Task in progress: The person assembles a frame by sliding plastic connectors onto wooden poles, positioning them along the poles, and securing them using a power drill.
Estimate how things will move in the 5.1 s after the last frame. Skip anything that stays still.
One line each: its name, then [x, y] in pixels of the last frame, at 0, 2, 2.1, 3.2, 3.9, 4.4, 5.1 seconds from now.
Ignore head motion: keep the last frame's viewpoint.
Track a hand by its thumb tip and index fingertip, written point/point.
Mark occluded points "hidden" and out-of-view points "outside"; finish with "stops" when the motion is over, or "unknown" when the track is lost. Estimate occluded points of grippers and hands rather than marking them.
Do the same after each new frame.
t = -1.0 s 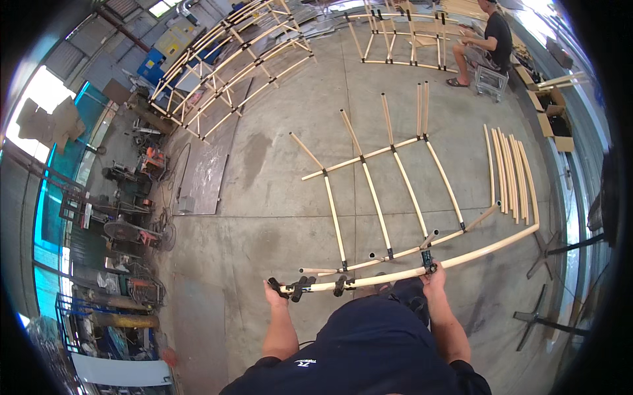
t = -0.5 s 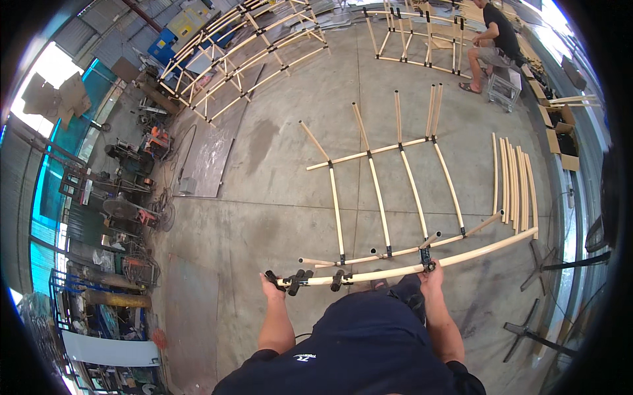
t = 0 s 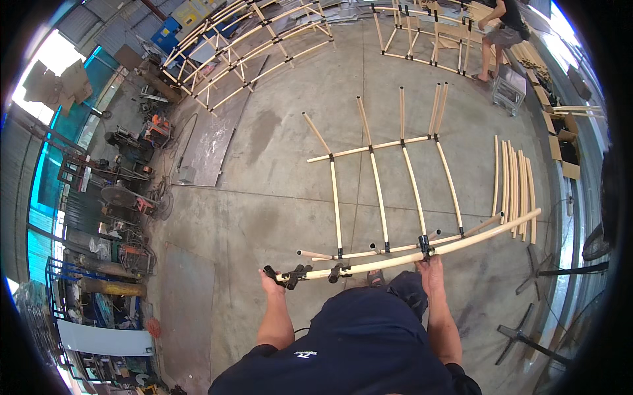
long beige pole with black connectors: [393, 263] [410, 240] [409, 239] [432, 254] [447, 287] [426, 300] [411, 295]
black pipe connector: [425, 247] [423, 230] [423, 229] [463, 236] [474, 264] [449, 289] [423, 295]
left hand: [257, 270]/[269, 269] [261, 253]/[269, 257] [261, 253]/[269, 257] [280, 257]/[291, 259] [318, 325]/[319, 335] [336, 296]/[327, 297] [352, 274]/[347, 270]
right hand: [434, 252]/[427, 250] [421, 229]/[428, 235] [419, 227]/[426, 234] [455, 234]/[462, 240] [471, 269]/[473, 271] [445, 292]/[446, 294] [419, 302]/[423, 301]

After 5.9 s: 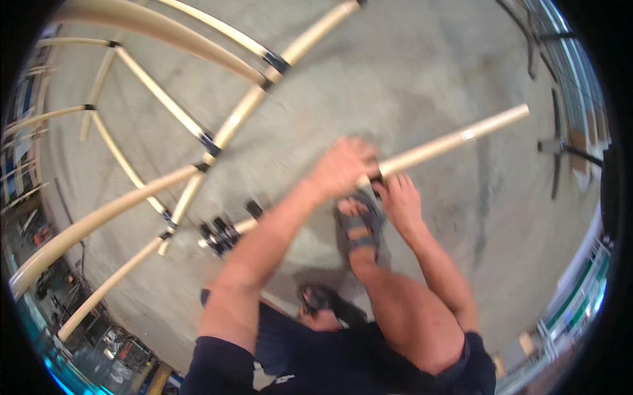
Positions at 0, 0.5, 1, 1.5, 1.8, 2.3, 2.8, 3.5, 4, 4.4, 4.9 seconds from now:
long beige pole with black connectors: [366, 178] [361, 169] [359, 164] [357, 166] [351, 172] [352, 168] [333, 173] stops
black pipe connector: [375, 178] [368, 169] [367, 171] stops
orange and black cordless drill: [307, 311] [307, 311] [307, 311] [307, 311] [307, 311] [307, 311] [307, 311] [307, 311] [307, 311] [294, 321] [199, 375]
left hand: [366, 174]/[375, 168] [359, 165]/[364, 157] [357, 159]/[358, 153] [358, 162]/[356, 155] [354, 163]/[348, 156] [356, 165]/[357, 158] [242, 198]/[238, 192] [219, 295]/[224, 291] [314, 325]/[323, 329] [294, 317]/[299, 310] [191, 371]/[194, 345]
right hand: [379, 186]/[384, 178] [375, 182]/[375, 176] [373, 167]/[370, 171] [372, 175]/[365, 183] [374, 178]/[363, 185] [372, 176]/[362, 185] [432, 260]/[427, 267] [416, 218]/[412, 213] [340, 69]/[341, 66] [243, 175]/[233, 155] [219, 378]/[155, 392]

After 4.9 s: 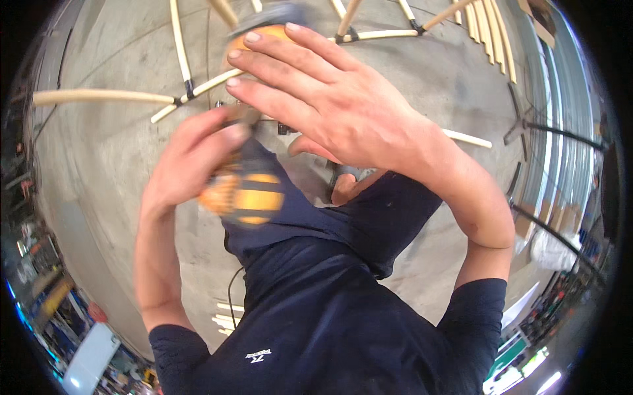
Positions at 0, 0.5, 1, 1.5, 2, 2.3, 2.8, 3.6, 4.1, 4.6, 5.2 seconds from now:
long beige pole with black connectors: [450, 134] [450, 134] [364, 104] [364, 104] [361, 106] [359, 105] [360, 108] [359, 113] [367, 104] [399, 110] [424, 102]
black pipe connector: [377, 120] [377, 120] [380, 127] [381, 127] [382, 126] [380, 123] [380, 126] [383, 130] [383, 129] [383, 135] [404, 123]
orange and black cordless drill: [247, 138] [466, 168] [440, 166] [437, 150] [439, 141] [439, 144] [437, 170] [450, 183] [415, 210] [406, 200] [406, 200]
left hand: [235, 136]/[247, 122] [349, 108]/[350, 121] [383, 110]/[382, 114] [382, 111]/[380, 114] [384, 110]/[382, 113] [383, 107]/[382, 111] [376, 134]/[377, 133] [379, 138]/[380, 138] [377, 137]/[375, 124] [377, 140]/[375, 131] [383, 133]/[383, 124]
right hand: [295, 129]/[239, 88] [458, 166]/[462, 158] [425, 172]/[428, 164] [426, 159]/[429, 148] [430, 157]/[433, 140] [429, 161]/[432, 145] [423, 181]/[426, 170] [434, 195]/[437, 179] [409, 213]/[423, 204] [377, 140]/[383, 136] [398, 141]/[417, 125]

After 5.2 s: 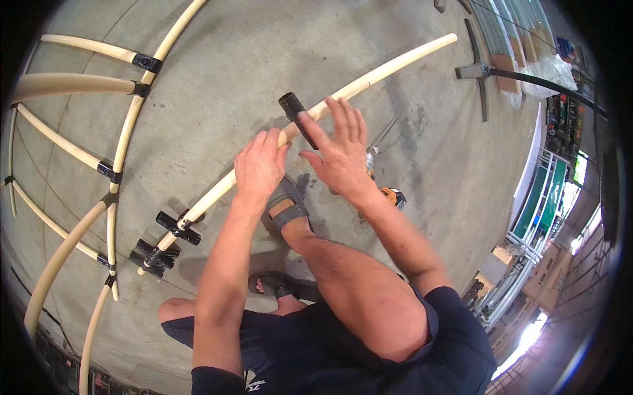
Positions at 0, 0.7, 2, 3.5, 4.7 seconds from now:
long beige pole with black connectors: [281, 138] [310, 119] [252, 153] hidden hidden
black pipe connector: [299, 118] [413, 50] [417, 48] hidden hidden
left hand: [285, 147]/[276, 137] [286, 150]/[279, 133] [131, 249]/[129, 261] unknown
right hand: [309, 147]/[317, 112] [416, 63]/[411, 48] [409, 43]/[412, 46] unknown

